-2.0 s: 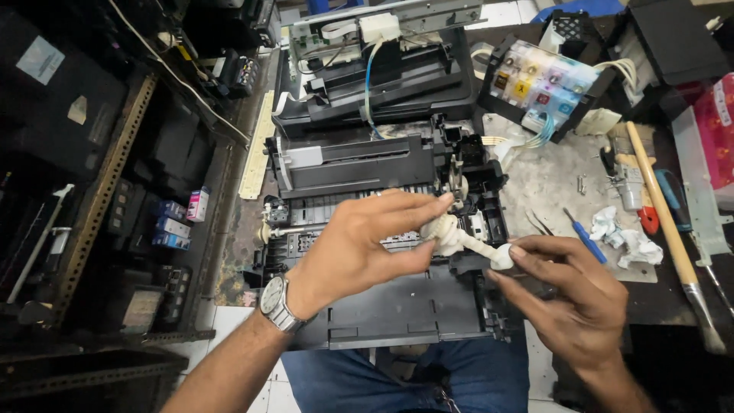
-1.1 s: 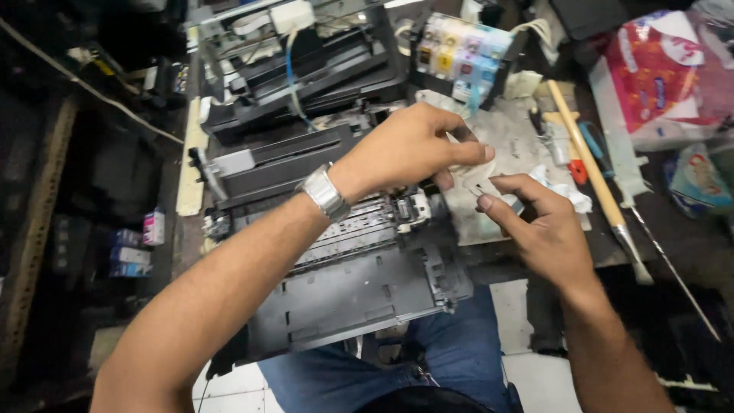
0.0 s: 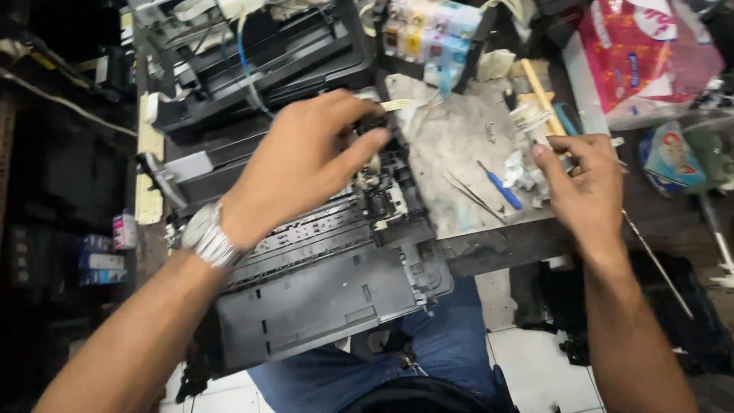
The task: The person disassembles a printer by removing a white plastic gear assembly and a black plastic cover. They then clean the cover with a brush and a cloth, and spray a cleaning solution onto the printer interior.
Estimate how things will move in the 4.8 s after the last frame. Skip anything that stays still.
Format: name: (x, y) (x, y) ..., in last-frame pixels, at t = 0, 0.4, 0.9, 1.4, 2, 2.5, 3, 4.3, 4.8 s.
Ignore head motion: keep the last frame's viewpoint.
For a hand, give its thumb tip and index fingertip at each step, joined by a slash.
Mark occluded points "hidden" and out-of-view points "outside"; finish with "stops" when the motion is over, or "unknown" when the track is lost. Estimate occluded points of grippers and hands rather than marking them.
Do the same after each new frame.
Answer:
white plastic gear assembly: (536, 131) (508, 123) (497, 128) (478, 135) stops
small blue screwdriver: (501, 188) (501, 188) (501, 188) (501, 188) (504, 190) (379, 131) (341, 127) (353, 112) (409, 120)
left hand: (381, 140)/(380, 116) (174, 259)/(180, 234) (91, 399)/(78, 386) (110, 402)/(107, 398) (116, 393)/(120, 367) (285, 178)/(250, 130) (341, 131)/(315, 101) (337, 126)/(307, 104) (318, 97)/(301, 92)
right hand: (541, 154)/(550, 146) (513, 143)/(528, 135) unknown

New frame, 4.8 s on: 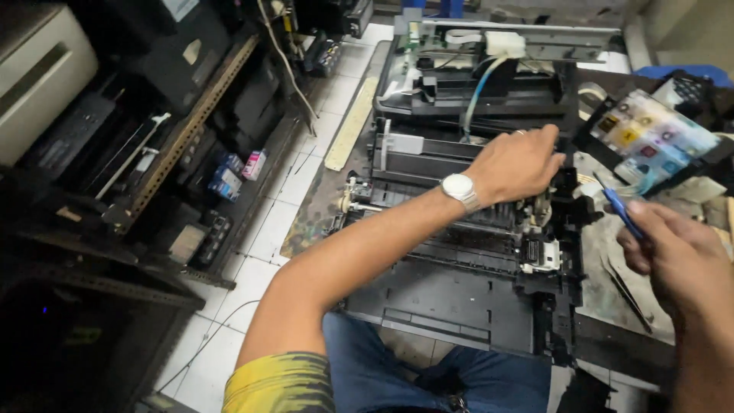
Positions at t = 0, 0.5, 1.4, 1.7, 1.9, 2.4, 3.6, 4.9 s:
small blue screwdriver: (619, 209) (618, 200) (616, 188) (633, 171) (656, 140) (621, 88) (598, 282) (611, 298)
long black plastic cover with gray slider: (453, 158) (451, 148) (474, 188) (516, 203) (509, 166) (460, 135) (366, 113) (299, 125)
left hand: (554, 153)/(538, 142) (567, 136)/(564, 101) (593, 173)/(598, 133) (626, 140)/(614, 107) (607, 103)/(585, 55) (421, 136)/(429, 150) (354, 145)/(360, 127) (307, 165)/(325, 152)
right hand: (634, 205)/(622, 221) (634, 217)/(631, 213) (589, 198)/(584, 184) (586, 182)/(594, 185) (599, 152)/(608, 152) (572, 102)/(578, 93) (594, 285)/(619, 291) (638, 184)/(670, 157)

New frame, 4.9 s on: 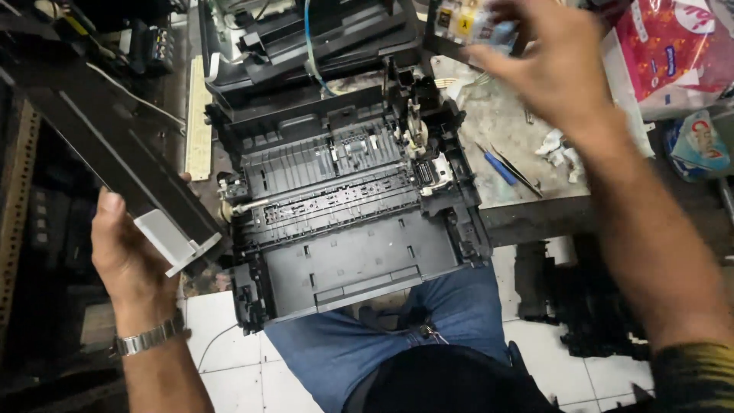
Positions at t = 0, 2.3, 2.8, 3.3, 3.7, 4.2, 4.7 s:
long black plastic cover with gray slider: (103, 149) hidden (62, 215) (66, 236) (74, 223) (82, 222) (101, 179)
right hand: (467, 61)/(479, 22) (603, 159)/(611, 156) unknown

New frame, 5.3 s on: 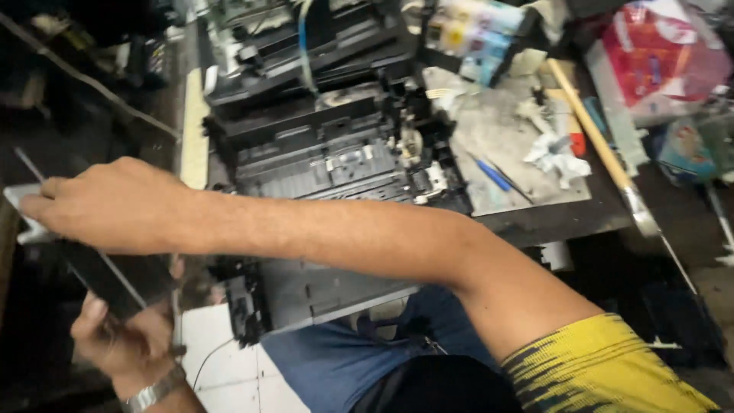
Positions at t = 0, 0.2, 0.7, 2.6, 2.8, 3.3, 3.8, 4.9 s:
long black plastic cover with gray slider: (63, 224) (87, 236) (108, 291) (27, 361) (79, 340) (82, 349) (74, 356) (104, 330)
paintbrush with red-tipped handle: (568, 120) (568, 120) (568, 120) hidden (205, 407) (177, 412) (180, 405) outside
left hand: (99, 307)/(117, 252) (108, 320)/(119, 239) (110, 313)/(132, 263) outside/(52, 367) (75, 410)/(96, 367) outside/(113, 380) outside/(110, 384) outside/(145, 369)
right hand: (76, 218)/(53, 195) (230, 170)/(180, 117) (581, 141)/(599, 136) unknown

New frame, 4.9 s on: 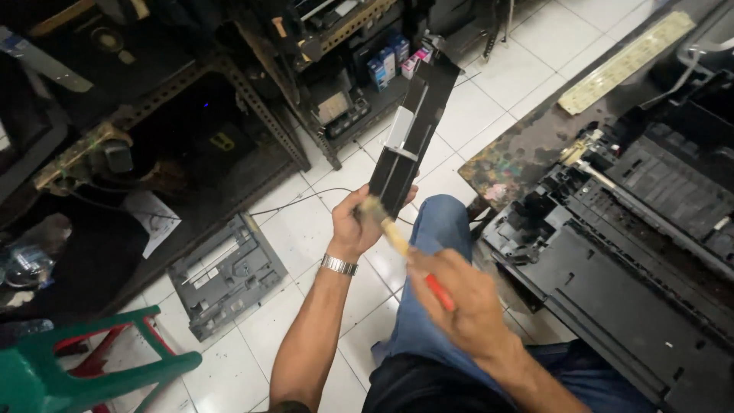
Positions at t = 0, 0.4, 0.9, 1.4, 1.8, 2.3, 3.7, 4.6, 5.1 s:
long black plastic cover with gray slider: (413, 132) (399, 140) (404, 149) (409, 162) (384, 165) (388, 165) (389, 165) (383, 171) (387, 174)
paintbrush with red-tipped handle: (398, 239) (413, 205) (432, 186) (431, 179) (425, 156) (410, 156) (467, 153) (468, 168) (495, 145)
left hand: (364, 191)/(395, 180) (358, 196)/(386, 179) (349, 205)/(384, 186) (350, 220)/(387, 206) (346, 221)/(377, 217) (344, 222)/(377, 215) (348, 226)/(371, 194) (341, 236)/(363, 196) (349, 238)/(365, 197)
right hand: (418, 269)/(414, 245) (419, 255)/(417, 230) (437, 237)/(447, 208) (445, 224)/(448, 192) (430, 197)/(428, 171) (419, 203)/(420, 172) (473, 194)/(480, 165) (481, 203)/(484, 181) (509, 192)/(514, 162)

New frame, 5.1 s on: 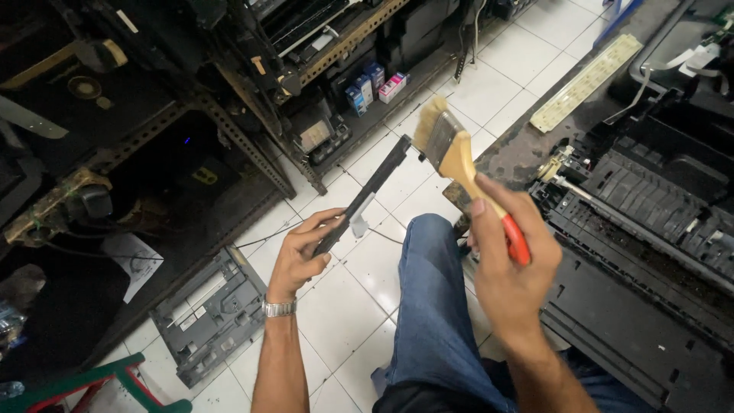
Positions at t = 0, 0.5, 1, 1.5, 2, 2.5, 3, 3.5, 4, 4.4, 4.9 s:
long black plastic cover with gray slider: (365, 195) (359, 188) (365, 180) (380, 190) (389, 206) (385, 217) (382, 216) (362, 162) (379, 164) (395, 179) (399, 173)
paintbrush with red-tipped handle: (461, 164) (458, 185) (544, 131) (502, 178) (436, 113) (445, 120) (445, 140) (447, 150) (388, 207) (427, 151) (449, 170)
left hand: (331, 262)/(344, 219) (330, 259)/(339, 212) (348, 248)/(346, 207) (362, 242)/(337, 188) (356, 242)/(350, 200) (358, 240)/(348, 204) (358, 238)/(348, 206) (387, 224)/(344, 183) (404, 228)/(373, 198) (384, 232)/(374, 200) (367, 192)/(385, 192)
right hand: (479, 209)/(481, 179) (483, 221)/(484, 193) (507, 202)/(515, 175) (544, 186)/(525, 164) (448, 142)/(439, 119) (455, 149)/(444, 143) (462, 155)/(451, 150) (461, 183)/(456, 164) (397, 232)/(384, 223) (440, 169)/(427, 191) (462, 180)/(444, 206)

